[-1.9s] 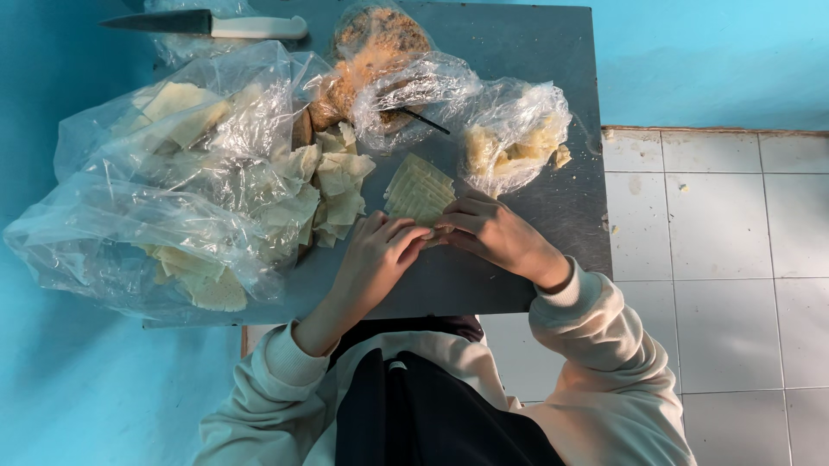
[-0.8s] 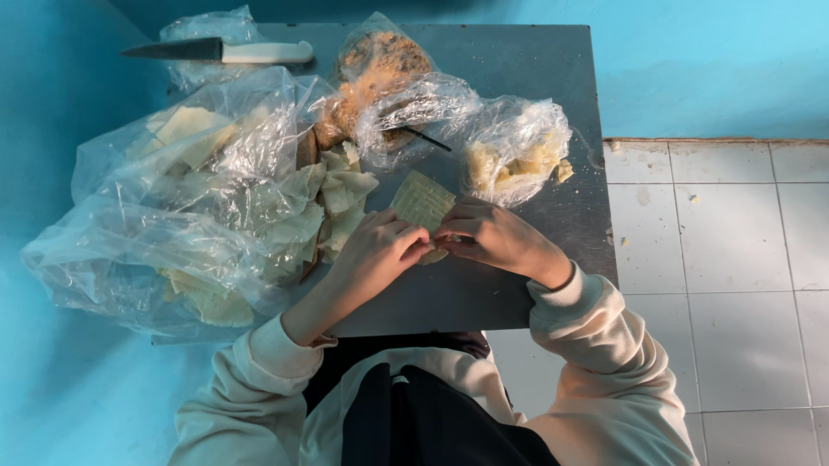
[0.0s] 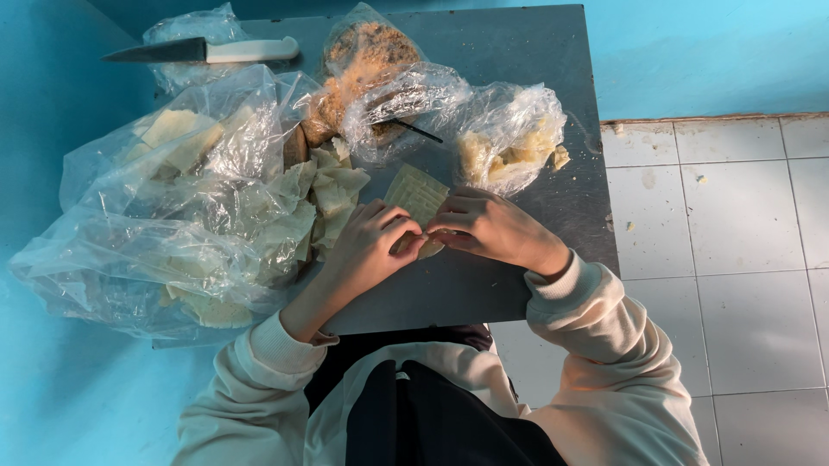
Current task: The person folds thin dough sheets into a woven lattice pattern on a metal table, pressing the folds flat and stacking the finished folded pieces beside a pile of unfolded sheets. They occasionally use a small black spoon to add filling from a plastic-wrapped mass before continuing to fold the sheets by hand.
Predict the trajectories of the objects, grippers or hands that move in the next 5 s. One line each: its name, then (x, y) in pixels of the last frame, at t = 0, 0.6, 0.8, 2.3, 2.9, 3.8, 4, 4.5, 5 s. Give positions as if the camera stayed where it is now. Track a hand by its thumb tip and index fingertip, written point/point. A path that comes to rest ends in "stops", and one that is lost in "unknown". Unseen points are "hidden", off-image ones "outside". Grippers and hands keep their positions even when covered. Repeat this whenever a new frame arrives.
thin pale dough sheet: (421, 223) (410, 257) (412, 262) (405, 246) (391, 239) (380, 227) (379, 221) (374, 212) (457, 261)
left hand: (420, 243)/(415, 233) (408, 273)/(404, 264) (411, 280)/(407, 268) (401, 257)/(397, 245) (382, 252)/(383, 236) (379, 250)/(362, 232) (378, 247)/(361, 231) (377, 243)/(357, 216) (367, 228)/(353, 208)
right hand: (443, 245)/(433, 228) (431, 276)/(421, 261) (434, 284)/(422, 271) (423, 258)/(410, 247) (419, 247)/(395, 235) (402, 229)/(386, 210) (400, 225)/(386, 208) (400, 214)/(385, 195) (489, 268)/(473, 253)

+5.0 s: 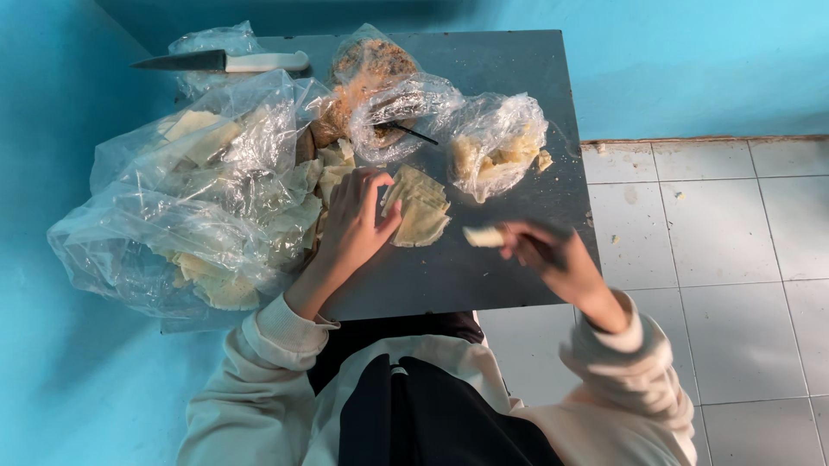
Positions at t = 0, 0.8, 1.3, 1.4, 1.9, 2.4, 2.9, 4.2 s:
left hand: (398, 204)/(388, 182) (403, 202)/(408, 188) (413, 196)/(418, 184) (412, 194)/(419, 181) (425, 243)/(422, 227) (425, 234)/(424, 222) (434, 239)/(426, 216) (406, 212)/(403, 193)
right hand: (515, 244)/(500, 230) (477, 240)/(469, 233) (482, 217)/(474, 210) (483, 221)/(474, 213) (543, 368)/(534, 372) (464, 225)/(457, 214) (455, 224)/(452, 213) (447, 203)/(441, 189)

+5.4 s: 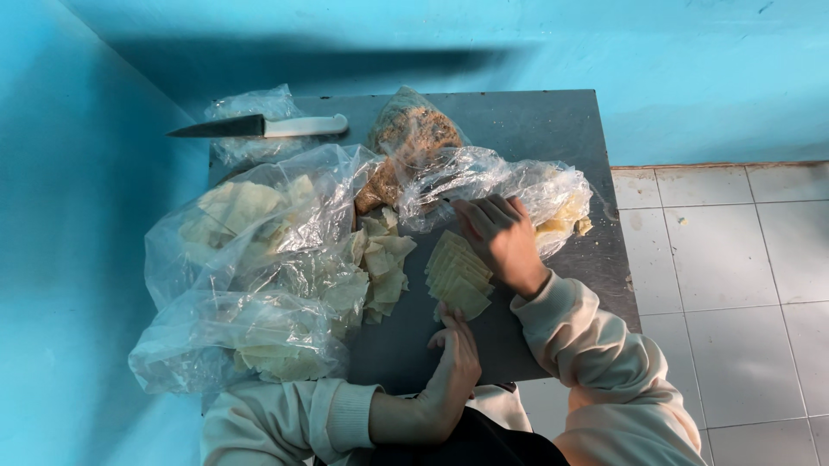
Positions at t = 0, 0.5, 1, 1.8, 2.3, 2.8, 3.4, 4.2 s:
small black spoon: (448, 201) (443, 199) (454, 194) (470, 202) (500, 292) (491, 295) (490, 302) (484, 318)
left hand: (454, 349)/(455, 311) (457, 347)/(457, 307) (460, 362)/(459, 308) (468, 385)/(458, 306) (425, 328)/(427, 312) (447, 322)/(435, 320) (464, 325)/(451, 321) (467, 327)/(455, 316)
right hand: (460, 220)/(458, 205) (451, 205)/(447, 191) (459, 199)/(452, 192) (495, 211)/(489, 205) (542, 294)/(528, 290) (526, 304)/(515, 297) (527, 316)/(520, 306) (521, 344)/(515, 334)

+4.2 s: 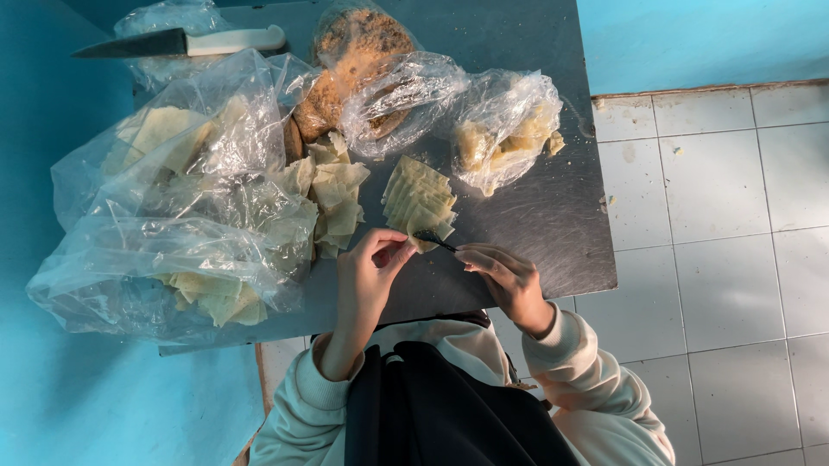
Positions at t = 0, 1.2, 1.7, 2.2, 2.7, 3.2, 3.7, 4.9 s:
small black spoon: (442, 243) (417, 121) (403, 127) stops
left hand: (414, 248)/(402, 238) (413, 254)/(400, 241) (407, 257)/(399, 240) (412, 247)/(409, 233) (415, 247)/(413, 231) (412, 249)/(410, 231) (411, 251)/(410, 229) (425, 263)/(417, 242)
right hand: (474, 263)/(466, 253) (436, 144)/(439, 125) (433, 198)/(435, 182) (454, 237)/(452, 226) (445, 241)/(441, 226) (431, 244)/(432, 223) (436, 251)/(424, 223) (445, 256)/(428, 234)

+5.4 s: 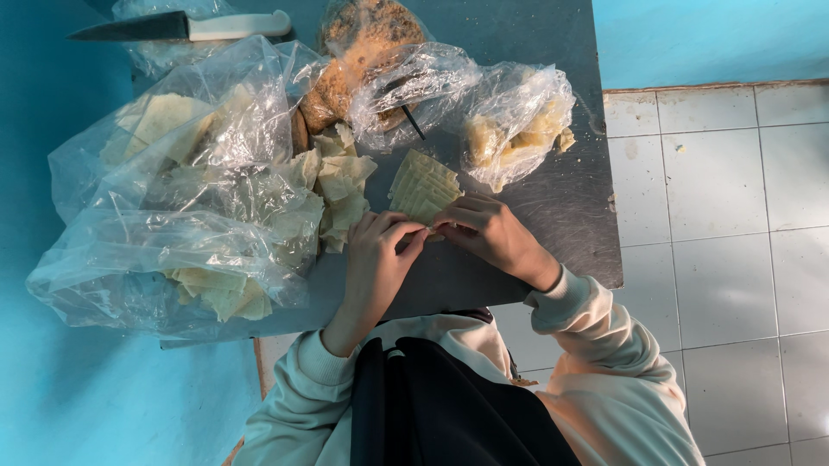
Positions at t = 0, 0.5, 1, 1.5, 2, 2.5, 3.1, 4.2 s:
right hand: (445, 236)/(438, 222) (451, 239)/(440, 225) (451, 237)/(437, 224) (448, 238)/(440, 225) (438, 226)/(442, 213) (438, 219)/(447, 209) (445, 224)/(449, 211) (444, 228)/(439, 213)

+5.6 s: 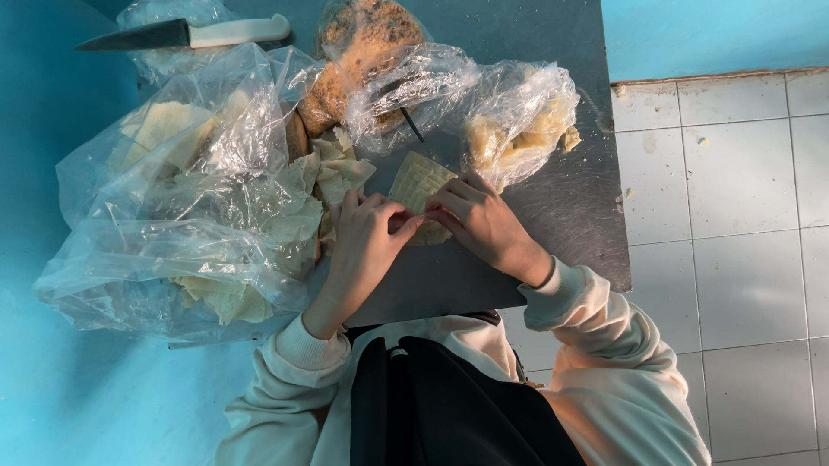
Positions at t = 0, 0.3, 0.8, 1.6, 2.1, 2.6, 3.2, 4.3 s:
thin pale dough sheet: (421, 212) (425, 207) (426, 209) (424, 201) (424, 199) (424, 197) (422, 190) (407, 191)
left hand: (420, 221)/(405, 216) (420, 221)/(418, 211) (421, 221)/(420, 211) (419, 214)/(415, 203) (418, 211)/(416, 201) (418, 209)/(417, 196) (407, 218)/(417, 191) (390, 223)/(393, 201)
right hand: (436, 219)/(432, 206) (443, 222)/(432, 208) (441, 223)/(437, 209) (436, 218)/(432, 202) (440, 214)/(432, 199) (446, 209)/(434, 194) (442, 206)/(429, 186) (433, 201)/(410, 177)

